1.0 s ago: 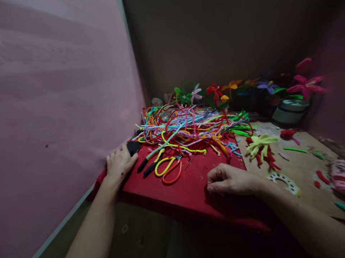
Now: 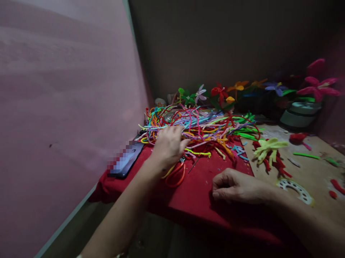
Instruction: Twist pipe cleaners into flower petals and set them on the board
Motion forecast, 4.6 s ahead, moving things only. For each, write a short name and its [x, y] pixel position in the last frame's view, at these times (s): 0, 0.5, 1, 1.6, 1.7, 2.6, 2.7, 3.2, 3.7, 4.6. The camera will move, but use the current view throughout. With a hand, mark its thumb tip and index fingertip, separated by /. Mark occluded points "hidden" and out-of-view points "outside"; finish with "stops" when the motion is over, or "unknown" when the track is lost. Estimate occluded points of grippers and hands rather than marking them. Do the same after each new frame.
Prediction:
left hand: [188, 139]/[184, 129] [230, 143]/[230, 137] [231, 147]/[229, 145] [234, 148]/[233, 147] [235, 148]/[234, 146] [233, 150]/[231, 150] [232, 150]/[231, 150] [224, 145]/[222, 142] [223, 145]/[224, 139] [219, 149]/[226, 147]
right hand: [213, 197]/[218, 203] [212, 194]/[216, 200] [213, 195]/[218, 198] [216, 194]/[223, 202] [217, 196]/[224, 204] [216, 193]/[225, 201] [215, 194]/[222, 208] [214, 198]/[220, 207] [214, 198]/[217, 202] [214, 198]/[215, 200]

